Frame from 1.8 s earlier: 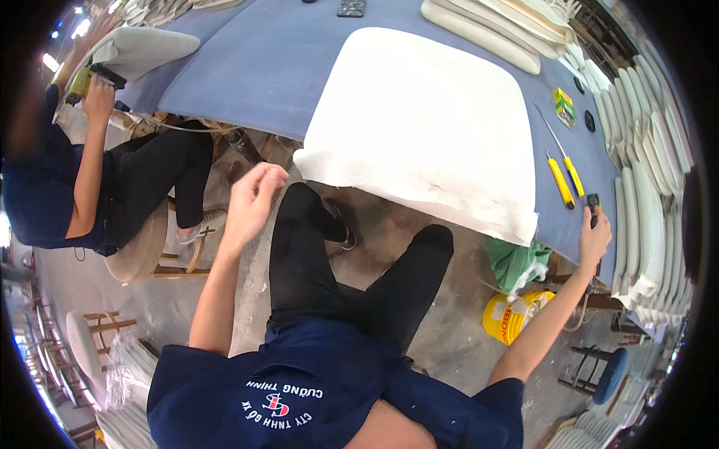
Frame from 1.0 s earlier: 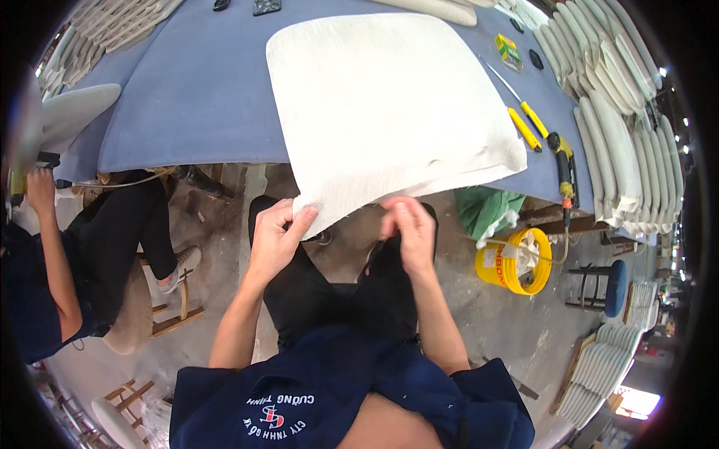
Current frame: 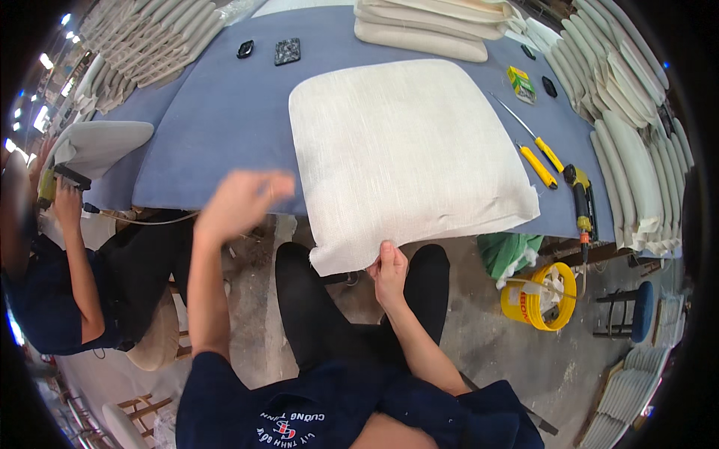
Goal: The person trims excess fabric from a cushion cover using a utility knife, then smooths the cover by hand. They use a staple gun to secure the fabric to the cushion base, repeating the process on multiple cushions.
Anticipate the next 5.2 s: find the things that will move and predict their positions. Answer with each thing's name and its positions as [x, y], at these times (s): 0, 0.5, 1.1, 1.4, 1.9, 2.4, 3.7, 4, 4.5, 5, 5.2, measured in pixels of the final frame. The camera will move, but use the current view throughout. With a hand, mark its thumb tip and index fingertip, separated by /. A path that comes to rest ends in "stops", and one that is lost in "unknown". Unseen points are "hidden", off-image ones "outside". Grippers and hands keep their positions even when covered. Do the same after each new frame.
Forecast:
white fabric-covered seat cushion: [399, 155] [409, 151] [396, 148] [401, 151] [409, 157] [404, 154] [406, 160] [409, 165] [407, 162] [410, 160] [404, 153]
yellow and black pneumatic staple gun: [581, 200] [581, 200] [581, 200] [581, 200] [581, 200] [581, 200] [577, 211] [396, 298] [392, 286] [406, 268] [555, 240]
left hand: [286, 185]/[286, 181] [337, 41]/[332, 45] [335, 11]/[323, 8] [353, 28]/[342, 21] [371, 16]/[366, 19] [402, 198]/[416, 160] [370, 231]/[407, 192] [372, 230]/[413, 199] [371, 231]/[415, 202] [366, 230]/[409, 198] [358, 261]/[391, 228]
right hand: [386, 240]/[375, 262] [388, 242]/[377, 264] [379, 247]/[369, 271] [382, 247]/[371, 270] [391, 246]/[379, 269] [373, 250]/[366, 274] [566, 217]/[575, 209] [381, 299]/[395, 279] [377, 287]/[386, 274] [391, 289]/[414, 262] [532, 245]/[537, 232]

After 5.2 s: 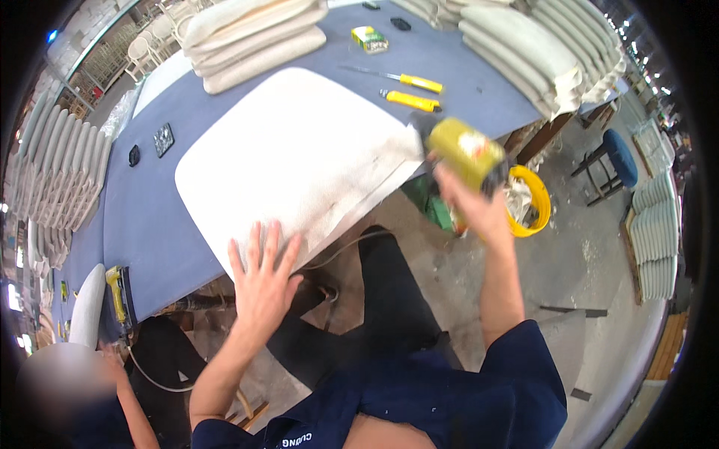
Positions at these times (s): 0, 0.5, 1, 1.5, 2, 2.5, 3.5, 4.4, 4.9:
white fabric-covered seat cushion: [290, 166] [270, 175] [275, 182] [275, 182] [275, 182] [275, 182] [275, 182] [273, 167] [268, 170]
yellow and black pneumatic staple gun: [463, 157] [482, 92] stops
long yellow-handled screwdriver: [400, 77] [400, 77] [400, 77] [400, 77] [407, 76] [412, 260] [469, 245] [466, 174] [382, 161]
wad of white stuffing: hidden hidden [461, 183] [454, 220] [344, 299] [341, 300] [425, 247] [407, 163] hidden
left hand: [293, 279]/[298, 238] [208, 281]/[219, 265] [386, 293]/[403, 285] [453, 218]/[447, 203] [343, 295]/[352, 298] [302, 283]/[337, 265] [386, 251]/[380, 219] [376, 137]/[366, 147] [371, 141]/[364, 149]
right hand: [435, 178]/[436, 162] [459, 133]/[457, 125] [460, 185]/[473, 174] [459, 227]/[464, 218] [418, 80]/[421, 63] [389, 263]/[385, 245] [432, 254]/[429, 237] [436, 180]/[439, 171] [382, 177]/[391, 159]

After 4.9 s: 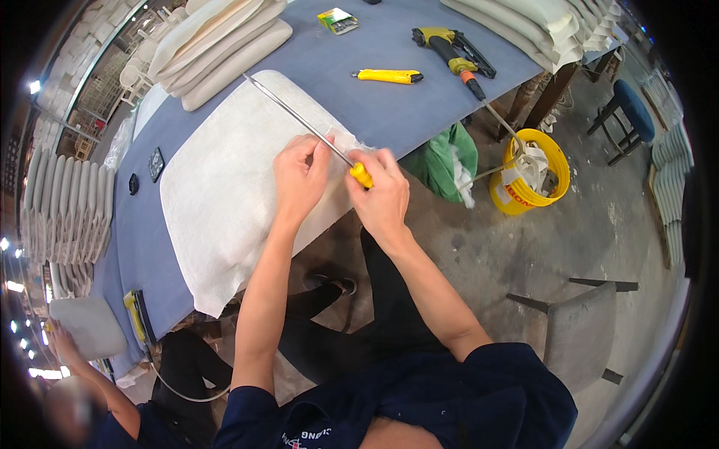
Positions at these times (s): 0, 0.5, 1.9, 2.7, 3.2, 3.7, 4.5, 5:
white fabric-covered seat cushion: [247, 185] [253, 180] [262, 173] [258, 180] [260, 179] [259, 178] [254, 180] [256, 173]
long yellow-handled screwdriver: [343, 158] [385, 187] [393, 246] [381, 250] [381, 247] [376, 248] [360, 257] [418, 268]
left hand: [327, 140]/[324, 149] [342, 152]/[344, 144] [341, 170]/[357, 151] [324, 144]/[343, 138] [323, 148]/[346, 140] [325, 151]/[348, 142] [330, 157]/[349, 147] [361, 157]/[360, 152]
right hand: [350, 174]/[355, 154] [378, 212]/[383, 175] [391, 243]/[378, 212] [380, 246]/[368, 222] [380, 244]/[362, 240] [378, 248]/[361, 244] [366, 250]/[348, 252] [415, 272]/[410, 280]

